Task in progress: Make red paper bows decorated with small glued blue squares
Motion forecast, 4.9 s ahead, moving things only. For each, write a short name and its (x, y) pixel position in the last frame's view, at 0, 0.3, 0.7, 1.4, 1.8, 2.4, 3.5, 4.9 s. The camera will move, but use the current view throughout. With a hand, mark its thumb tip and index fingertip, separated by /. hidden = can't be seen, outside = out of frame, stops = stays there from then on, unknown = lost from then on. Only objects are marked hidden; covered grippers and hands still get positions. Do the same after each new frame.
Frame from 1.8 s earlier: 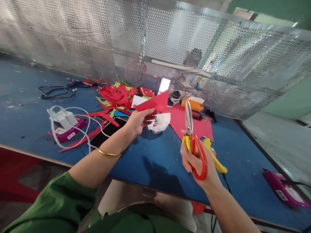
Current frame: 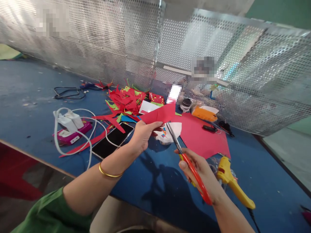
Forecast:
folded red paper piece: (160, 116) (166, 122) (166, 125) (166, 125) (166, 125) (167, 126) (165, 126) (166, 130)
left hand: (164, 122)/(162, 123) (169, 129)/(168, 129) (171, 131)/(170, 130) (171, 132)/(171, 130) (171, 131)/(170, 130) (172, 133)/(171, 131) (166, 122)/(166, 124) (169, 128)/(166, 126)
right hand: (177, 159)/(174, 155) (178, 158)/(173, 154) (180, 156)/(174, 154) (178, 156)/(173, 154) (185, 157)/(173, 154) (177, 157)/(172, 155) (172, 158)/(169, 155) unknown

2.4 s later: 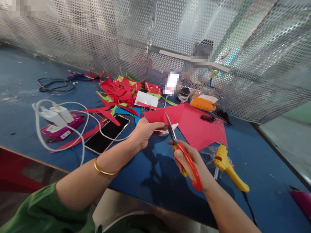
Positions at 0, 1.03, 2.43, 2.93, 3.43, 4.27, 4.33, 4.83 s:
folded red paper piece: (162, 116) (161, 117) (162, 121) (162, 121) (153, 108) (160, 118) (162, 119) (165, 149)
red and yellow handled scissors: (180, 151) (178, 150) hidden hidden (177, 151) (182, 132) (184, 131) (191, 133)
left hand: (168, 123)/(167, 122) (162, 113)/(161, 115) (165, 119)/(162, 117) (166, 119)/(163, 117) (154, 107)/(150, 107) (163, 115)/(158, 113) (165, 118)/(161, 115) (166, 147)/(162, 147)

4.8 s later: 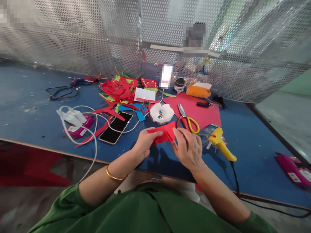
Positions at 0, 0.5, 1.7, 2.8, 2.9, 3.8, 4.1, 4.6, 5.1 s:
folded red paper piece: (164, 133) (164, 138) (168, 145) stops
left hand: (165, 131)/(161, 132) (165, 138)/(163, 138) (168, 144)/(168, 146) (168, 143)/(167, 146) (168, 143)/(167, 145) (166, 150)/(170, 147) (166, 154)/(170, 147) stops
right hand: (173, 139)/(171, 130) (173, 140)/(171, 141) (176, 143)/(174, 146) (177, 145)/(176, 147) (177, 145)/(176, 147) (181, 153)/(176, 142) (174, 159)/(172, 145) (171, 161)/(171, 145) (172, 162)/(170, 145)

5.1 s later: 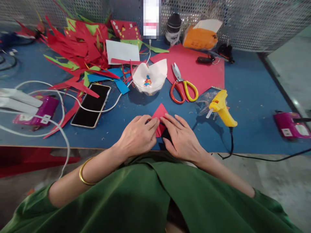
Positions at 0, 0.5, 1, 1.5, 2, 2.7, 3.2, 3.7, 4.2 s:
folded red paper piece: (160, 119) (159, 121) (155, 115) (158, 121) (158, 127) (154, 125) stops
left hand: (155, 132)/(159, 122) (162, 137)/(157, 119) (157, 127)/(160, 124) (151, 129)/(154, 126) (149, 134)/(151, 132) (148, 134)/(148, 133) (148, 131)/(149, 132) (147, 129)/(148, 131) (148, 129)/(147, 130)
right hand: (164, 138)/(161, 120) (171, 121)/(165, 117) (172, 119)/(164, 111) (168, 132)/(161, 120) (170, 125)/(167, 125) (155, 128)/(154, 130) (156, 129)/(155, 129) (156, 127)/(157, 129) (156, 127)/(158, 128)

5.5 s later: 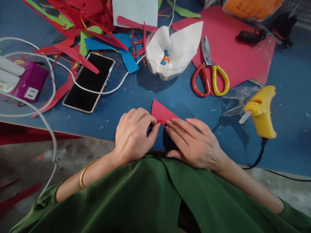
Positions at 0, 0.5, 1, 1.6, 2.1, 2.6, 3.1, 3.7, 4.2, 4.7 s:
folded red paper piece: (165, 116) (166, 116) (165, 116) (165, 117) (164, 115) (169, 120) (167, 119) (178, 104) (182, 95) (178, 92)
left hand: (156, 123)/(155, 126) (156, 122)/(155, 126) (156, 123)/(154, 126) (161, 140)/(162, 128) (165, 143)/(165, 124) (169, 149)/(168, 124) (159, 142)/(160, 117) (174, 97)/(169, 100) (197, 81)/(184, 85) (190, 80)/(176, 84)
right hand: (166, 153)/(166, 129) (174, 162)/(171, 138) (166, 155)/(166, 128) (165, 152)/(166, 128) (169, 149)/(167, 128) (184, 125)/(175, 116) (169, 115)/(172, 113) (187, 99)/(189, 105) (187, 83)/(187, 74) (210, 115)/(224, 94)

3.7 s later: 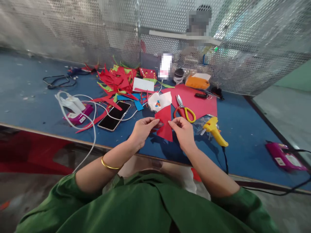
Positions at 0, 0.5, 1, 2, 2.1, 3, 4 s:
folded red paper piece: (165, 123) (167, 119) (165, 118) (168, 121) (168, 121) (173, 121) (163, 113)
yellow hot glue gun: (214, 130) (214, 130) (214, 130) (215, 112) (193, 107) (189, 110) (177, 121)
left hand: (162, 118)/(160, 122) (172, 112)/(167, 115) (168, 112)/(164, 115) (169, 115)/(169, 115) (169, 115)/(169, 115) (170, 116)/(171, 115) (161, 105)/(162, 105)
right hand: (169, 121)/(171, 124) (168, 114)/(169, 110) (181, 128)/(186, 118) (196, 112)/(202, 113) (178, 109)/(183, 110) (176, 112)/(180, 114) (170, 122)/(174, 120)

